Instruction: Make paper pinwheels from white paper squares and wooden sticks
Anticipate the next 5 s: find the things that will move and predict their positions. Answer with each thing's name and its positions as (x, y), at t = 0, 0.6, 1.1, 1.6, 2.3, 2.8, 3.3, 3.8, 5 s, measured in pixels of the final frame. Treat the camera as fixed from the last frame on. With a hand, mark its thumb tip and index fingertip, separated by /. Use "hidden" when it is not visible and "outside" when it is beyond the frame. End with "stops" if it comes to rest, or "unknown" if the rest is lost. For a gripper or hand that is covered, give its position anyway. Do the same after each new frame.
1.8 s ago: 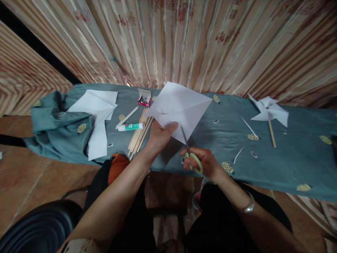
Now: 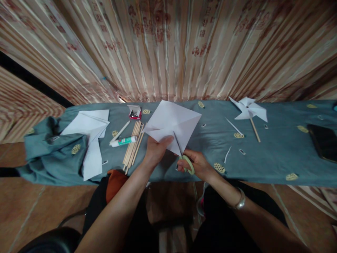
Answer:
white paper square with diagonal slits: (172, 125) (173, 125) (172, 125) (173, 126) (163, 122) (182, 140) (187, 151) (184, 130) (165, 120)
scissors with light green handles: (182, 157) (183, 157) (184, 156) (184, 156) (187, 157) (221, 133) (210, 138) (209, 135) (184, 162)
left hand: (173, 137)/(168, 133) (174, 138)/(169, 134) (174, 138)/(169, 134) (175, 139)/(169, 135) (167, 132)/(162, 127) (178, 152)/(176, 144) (182, 157)/(181, 149) (174, 134)/(179, 134) (171, 130)/(165, 123)
right hand: (175, 162)/(176, 162) (175, 162)/(175, 160) (175, 162)/(176, 160) (175, 161)/(177, 161) (183, 167)/(181, 166) (217, 135)/(208, 133) (200, 147)/(200, 139) (198, 136)/(199, 134) (177, 171)/(177, 169)

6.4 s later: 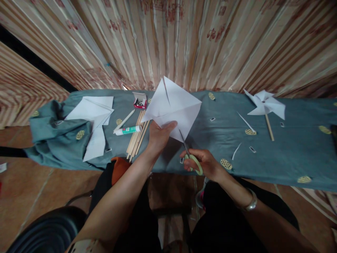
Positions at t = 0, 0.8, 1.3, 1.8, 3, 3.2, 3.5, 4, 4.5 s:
white paper square with diagonal slits: (172, 110) (174, 111) (172, 111) (175, 113) (178, 115) (178, 116) (178, 116) (180, 116) (181, 118)
left hand: (178, 121)/(171, 118) (179, 123)/(175, 120) (177, 122)/(172, 122) (179, 126)/(173, 121) (181, 127)/(175, 120) (181, 128)/(174, 118) (181, 128)/(174, 118) (183, 129)/(175, 118) (184, 130)/(177, 122)
right hand: (181, 163)/(181, 160) (180, 162)/(182, 159) (179, 161)/(181, 158) (181, 159)/(181, 157) (182, 159)/(182, 156) (182, 158)/(181, 154) (181, 159)/(185, 155) (182, 158)/(184, 152) (183, 157)/(183, 150)

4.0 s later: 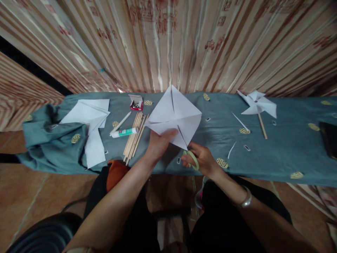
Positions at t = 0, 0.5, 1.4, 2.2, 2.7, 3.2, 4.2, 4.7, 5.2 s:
white paper square with diagonal slits: (175, 117) (176, 119) (176, 119) (169, 118) (186, 138) (186, 127) (163, 114) (169, 116) (169, 116)
scissors with light green handles: (189, 151) (189, 151) (189, 151) (218, 136) (216, 132) (214, 132) (191, 152) (188, 155) (189, 155)
left hand: (179, 130)/(170, 119) (180, 131)/(173, 123) (179, 131)/(172, 123) (173, 128)/(164, 115) (186, 149)/(181, 137) (170, 121)/(180, 125) (168, 123)/(160, 113) (173, 126)/(164, 116) (173, 126)/(166, 118)
right hand: (178, 158)/(180, 152) (179, 157)/(179, 150) (178, 156)/(181, 156) (213, 145)/(209, 142) (204, 140)/(208, 131) (200, 136)/(204, 131) (189, 157)/(183, 159) (183, 162)/(181, 164) (184, 160)/(183, 164)

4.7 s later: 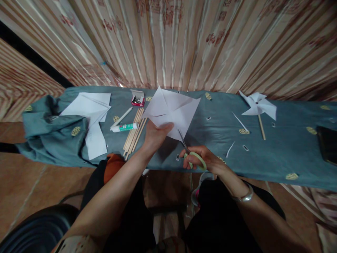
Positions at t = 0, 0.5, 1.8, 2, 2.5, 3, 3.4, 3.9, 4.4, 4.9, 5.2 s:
white paper square with diagonal slits: (171, 112) (171, 113) (171, 113) (171, 114) (174, 115) (176, 117) (175, 117) (177, 118) stops
left hand: (174, 123)/(166, 112) (174, 123)/(167, 114) (175, 124)/(169, 115) (175, 123)/(170, 118) (177, 126)/(172, 119) (178, 128)/(174, 122) (179, 128)/(174, 124) (180, 129)/(175, 124) stops
right hand: (183, 158)/(180, 160) (184, 156)/(182, 160) (181, 158)/(182, 159) (181, 159)/(183, 158) (181, 156)/(181, 156) (181, 156)/(180, 152) (181, 156)/(182, 154) (181, 155)/(182, 153) (181, 154)/(187, 157) stops

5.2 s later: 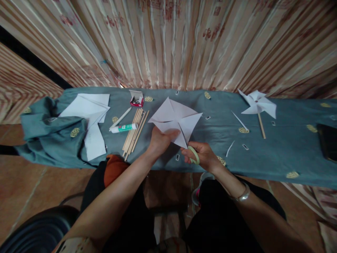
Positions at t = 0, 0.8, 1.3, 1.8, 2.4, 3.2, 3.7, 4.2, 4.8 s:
white paper square with diagonal slits: (176, 120) (165, 120) (184, 136) stops
scissors with light green handles: (189, 148) (204, 144) (243, 129) (239, 128) (238, 130) stops
green and white glue stick: (125, 128) (125, 128) (125, 128) (125, 128) (124, 128) (179, 137) (200, 121) (200, 123) (199, 126)
translucent white glue stick cap: (115, 130) (115, 130) (115, 130) (115, 130) hidden hidden (156, 129) stops
left hand: (180, 130)/(175, 126) (173, 126)/(166, 118) (187, 143)/(184, 136) (185, 146)/(182, 141) (120, 132)/(126, 120) (178, 148)/(178, 139) (160, 131)/(164, 126) (161, 129)/(163, 120) (190, 166)/(193, 147)
right hand: (179, 153)/(188, 157) (209, 152)/(206, 143) (247, 139)/(251, 131) (241, 135)/(244, 131) (223, 127)/(225, 124) (182, 140)/(178, 136) (202, 122)/(200, 124) (203, 124)/(202, 126) (193, 129)/(195, 129)

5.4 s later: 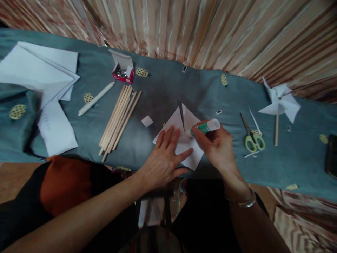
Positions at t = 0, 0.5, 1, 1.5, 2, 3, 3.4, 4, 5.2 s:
green and white glue stick: (204, 128) (199, 125) (194, 126) (192, 132) (196, 138) (203, 140) (203, 137) (200, 132) (205, 126)
right hand: (193, 130)/(196, 128) (188, 127)/(194, 129) (184, 130)/(189, 131) (183, 137)/(187, 136) (188, 143)/(189, 137) (194, 144)/(194, 138) (193, 141)/(194, 134) (190, 136)/(192, 131) (199, 125)/(199, 126)

